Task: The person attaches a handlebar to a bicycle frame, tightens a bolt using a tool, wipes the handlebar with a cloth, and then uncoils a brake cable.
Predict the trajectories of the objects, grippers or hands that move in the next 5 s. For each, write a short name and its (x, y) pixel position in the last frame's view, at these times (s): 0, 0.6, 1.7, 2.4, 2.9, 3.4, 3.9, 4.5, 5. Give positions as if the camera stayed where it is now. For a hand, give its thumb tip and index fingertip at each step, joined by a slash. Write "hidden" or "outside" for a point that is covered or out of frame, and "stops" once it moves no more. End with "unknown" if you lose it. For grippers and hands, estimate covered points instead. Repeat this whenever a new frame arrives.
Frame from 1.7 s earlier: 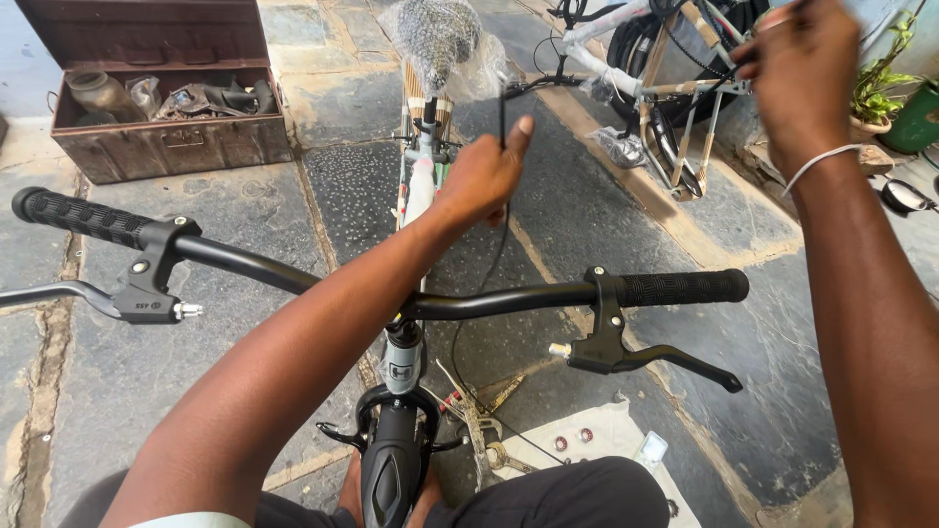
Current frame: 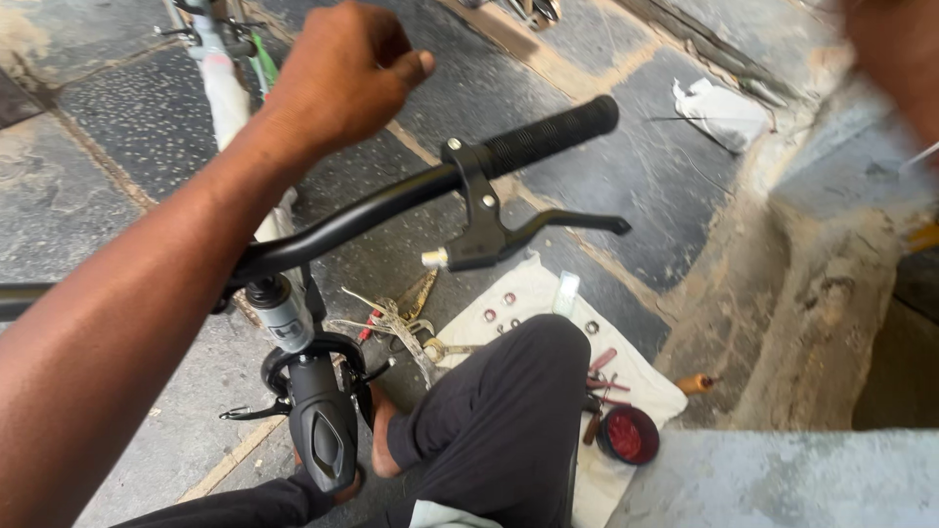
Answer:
black brake cable housing: hidden (525, 69) (471, 142) (471, 126) (478, 121) (509, 70) hidden hidden hidden
black bicycle handlebar with front fork: (261, 264) (261, 264) (261, 264) (261, 264) (261, 264) (261, 264) (228, 231) (181, 246) (174, 259)
left hand: (424, 58)/(400, 63) outside outside outside unknown
right hand: (782, 3)/(793, 13) outside outside/(386, 11) outside/(382, 8) (368, 28)/(383, 37) outside outside outside outside

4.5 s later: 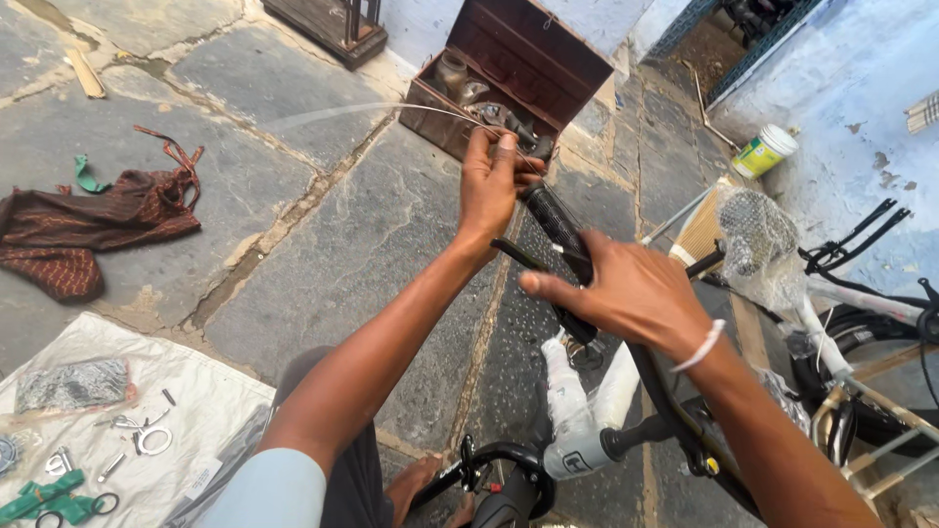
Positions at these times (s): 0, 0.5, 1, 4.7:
thin silver brake wire: (425, 109) (367, 208) (404, 220) (495, 344)
left hand: (502, 133)/(511, 139) (392, 211)/(381, 198) (427, 223)/(415, 211) (672, 432)/(670, 410)
right hand: (539, 272)/(592, 273) (561, 257)/(607, 279) (562, 255)/(605, 277) unknown

